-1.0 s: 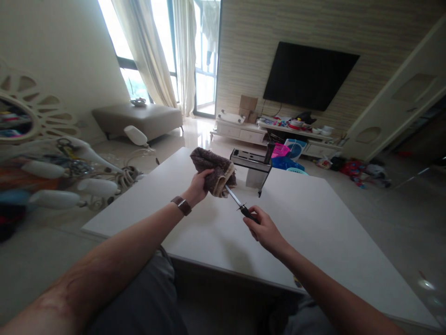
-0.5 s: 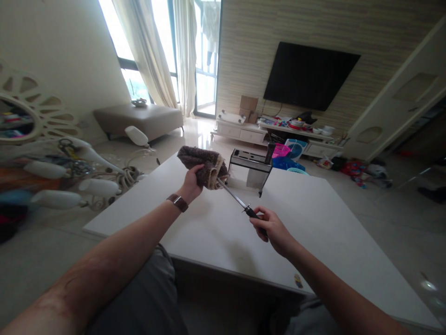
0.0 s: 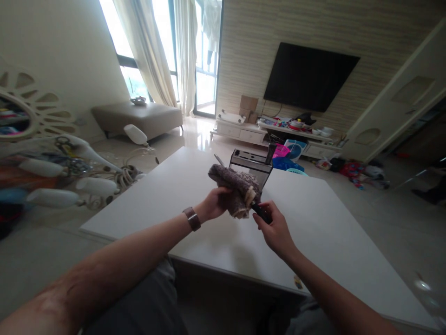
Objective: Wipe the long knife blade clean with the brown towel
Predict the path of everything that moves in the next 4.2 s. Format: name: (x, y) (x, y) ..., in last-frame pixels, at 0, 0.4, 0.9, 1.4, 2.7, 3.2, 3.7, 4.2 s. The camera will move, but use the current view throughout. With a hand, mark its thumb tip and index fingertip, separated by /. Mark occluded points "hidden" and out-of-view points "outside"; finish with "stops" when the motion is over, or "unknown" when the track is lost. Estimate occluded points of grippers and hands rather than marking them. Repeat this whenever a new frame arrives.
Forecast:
brown towel: (236, 190) (242, 195) (223, 177) (201, 168) (213, 172) (213, 172) (244, 198) (232, 184)
long steel honing rod with black handle: (243, 191) (243, 195) (236, 197) (244, 195) (233, 199) (252, 192) (245, 200) (240, 195)
left hand: (233, 190)/(239, 185) (246, 200)/(244, 190) (226, 177)/(224, 173) (201, 167)/(203, 162) (215, 171)/(214, 167) (211, 172)/(214, 167) (245, 202)/(246, 194) (234, 182)/(232, 179)
right hand: (254, 213)/(258, 211) (247, 221)/(249, 219) (242, 220)/(247, 225) (251, 219)/(255, 224) (243, 219)/(245, 227) (259, 209)/(259, 215) (249, 220)/(251, 217) (250, 207)/(249, 218)

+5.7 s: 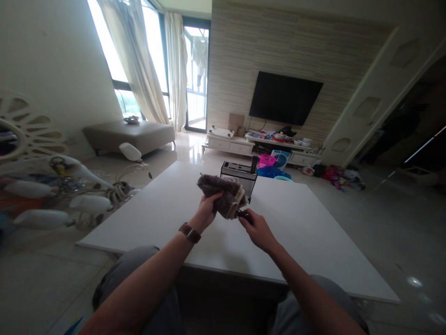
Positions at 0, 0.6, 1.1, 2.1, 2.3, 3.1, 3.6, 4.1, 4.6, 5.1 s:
brown towel: (224, 195) (181, 193) (220, 228) (180, 197) (195, 203) (221, 219) (171, 194) (205, 210) (227, 230) (201, 207)
long steel honing rod with black handle: (229, 202) (243, 209) (227, 228) (226, 230) (240, 218) (224, 224) (224, 233) (237, 217) (226, 227) (223, 228)
left hand: (223, 193)/(221, 187) (182, 196)/(183, 187) (219, 233)/(220, 222) (184, 195)/(184, 190) (194, 204)/(194, 198) (221, 221)/(217, 211) (175, 193)/(175, 189) (202, 216)/(208, 209) (228, 236)/(227, 222) (202, 207)/(198, 199)
right hand: (240, 218)/(239, 219) (253, 229)/(255, 232) (232, 251)/(236, 249) (240, 242)/(239, 254) (249, 237)/(248, 244) (233, 247)/(235, 247) (235, 250)/(238, 253) (246, 242)/(249, 239) (241, 249)/(240, 246) (236, 247)/(237, 244)

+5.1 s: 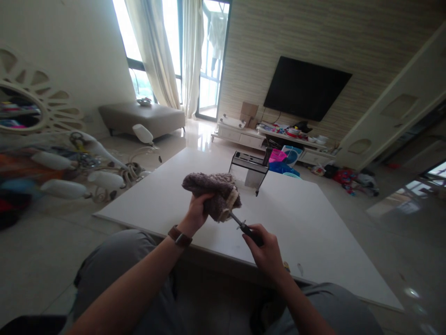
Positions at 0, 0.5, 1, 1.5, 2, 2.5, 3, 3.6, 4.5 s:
brown towel: (213, 194) (194, 184) (236, 217) (223, 200) (186, 179) (235, 215) (225, 201) (194, 182) (223, 201)
long steel honing rod with black handle: (233, 216) (250, 208) (238, 213) (233, 213) (240, 214) (237, 212) (232, 213) (239, 218) (232, 220)
left hand: (215, 193)/(210, 185) (195, 185)/(194, 179) (237, 221)/(237, 212) (224, 201)/(219, 192) (190, 179)/(190, 175) (236, 218)/(237, 209) (225, 202)/(222, 194) (193, 183)/(195, 177) (223, 200)/(221, 194)
right hand: (244, 236)/(246, 234) (257, 230)/(258, 226) (249, 236)/(249, 232) (247, 234)/(247, 227) (252, 235)/(250, 231) (250, 236)/(248, 237) (245, 235)/(242, 232) (250, 236)/(244, 238) (242, 233)/(238, 241)

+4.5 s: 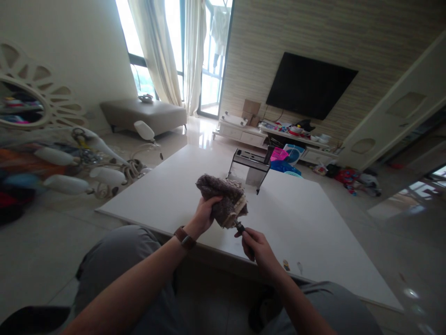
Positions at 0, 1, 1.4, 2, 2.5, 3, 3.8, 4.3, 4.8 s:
brown towel: (223, 198) (239, 214) (236, 211) (196, 179) (223, 200) (227, 202) (218, 195) (235, 211) (204, 185)
long steel honing rod with black handle: (232, 218) (240, 222) (234, 217) (231, 219) (241, 207) (232, 210) (241, 208) (232, 216) (232, 217)
left hand: (223, 197)/(221, 191) (235, 217)/(237, 209) (237, 214)/(233, 205) (199, 178)/(197, 172) (226, 203)/(224, 193) (228, 202)/(224, 195) (216, 198)/(219, 192) (235, 212)/(232, 205) (207, 183)/(203, 179)
right hand: (242, 231)/(237, 239) (247, 234)/(247, 249) (243, 233)/(244, 242) (243, 232)/(243, 245) (247, 230)/(250, 232) (241, 233)/(244, 235) (250, 231)/(245, 237) (241, 232)/(242, 245) (243, 232)/(242, 242)

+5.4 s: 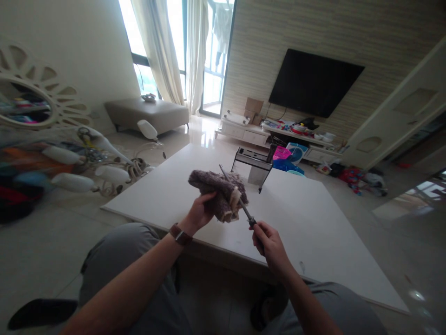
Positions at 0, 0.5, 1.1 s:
brown towel: (219, 193) (236, 207) (191, 172)
long steel honing rod with black handle: (244, 207) (236, 209) (233, 218)
left hand: (218, 192)/(219, 188) (237, 207)/(233, 200) (191, 170)/(191, 167)
right hand: (253, 224)/(249, 232) (243, 229)/(243, 238) (244, 235)/(245, 242)

